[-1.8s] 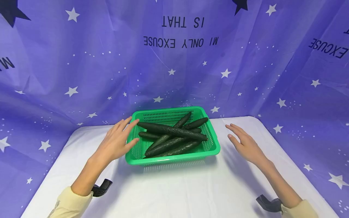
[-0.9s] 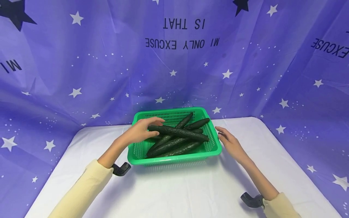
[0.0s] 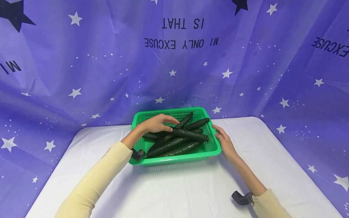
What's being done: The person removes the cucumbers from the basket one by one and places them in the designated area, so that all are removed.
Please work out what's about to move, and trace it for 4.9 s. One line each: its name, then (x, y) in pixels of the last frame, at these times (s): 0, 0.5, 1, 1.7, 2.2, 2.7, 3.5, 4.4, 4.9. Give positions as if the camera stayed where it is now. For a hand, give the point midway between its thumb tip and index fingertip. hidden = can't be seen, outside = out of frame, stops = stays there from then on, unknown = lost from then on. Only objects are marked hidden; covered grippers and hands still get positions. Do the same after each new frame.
long dark green cucumber: (175, 131) (175, 131) (175, 131) (174, 125) (168, 111) (140, 113) (110, 137) (112, 152) (112, 153)
left hand: (175, 127) (178, 129) (178, 132) (179, 126) (170, 111) (143, 111) (116, 129) (114, 141) (114, 142)

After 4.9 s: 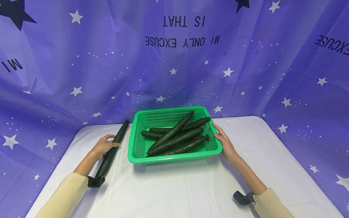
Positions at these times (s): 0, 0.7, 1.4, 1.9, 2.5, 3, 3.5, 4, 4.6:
thick dark green cucumber: (176, 140) (176, 140) (176, 140) (176, 140) (176, 140) (176, 140) (176, 140) (175, 139) (172, 131)
left hand: (115, 141) (116, 141) (114, 139) (123, 124) (159, 129) (175, 135) (182, 137) (183, 138) (174, 126)

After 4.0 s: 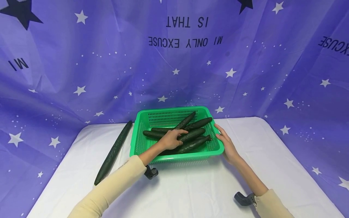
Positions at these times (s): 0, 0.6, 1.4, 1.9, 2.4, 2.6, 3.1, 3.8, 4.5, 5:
thick dark green cucumber: (177, 139) (174, 131) (112, 140) (104, 147) (106, 150) (106, 151) stops
left hand: (185, 138) (176, 126) (117, 130) (108, 137) (109, 141) (108, 142) (108, 143) (131, 124) (174, 130) (176, 132)

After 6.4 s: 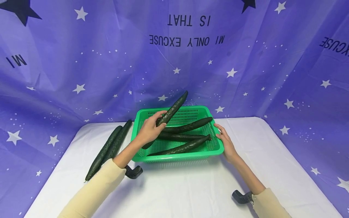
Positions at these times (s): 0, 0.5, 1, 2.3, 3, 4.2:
tapered dark green cucumber: (165, 119) (137, 120) (111, 127) (96, 150) (97, 151) hidden
left hand: (165, 118) (137, 118) (110, 125) (98, 145) (98, 146) (126, 129)

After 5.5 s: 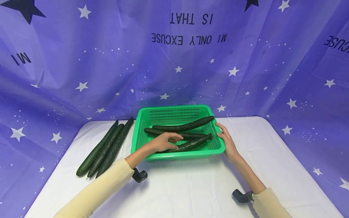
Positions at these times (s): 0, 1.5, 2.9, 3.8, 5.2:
bumpy dark green cucumber: (183, 147) (179, 130) (99, 136) (90, 143) (88, 147)
left hand: (180, 144) (179, 131) (103, 131) (94, 136) (96, 132)

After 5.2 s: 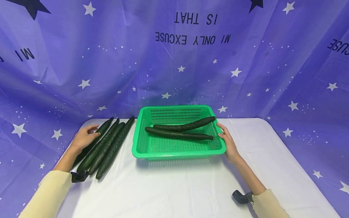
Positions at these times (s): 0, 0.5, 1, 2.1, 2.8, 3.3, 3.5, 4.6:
curved dark green cucumber: (185, 127) (185, 127) (185, 127) (184, 126) (183, 121) (176, 102) (166, 100) (94, 131)
left hand: (97, 130) (125, 117) (165, 109) (190, 125) (188, 120) (181, 98) (171, 96) (101, 118)

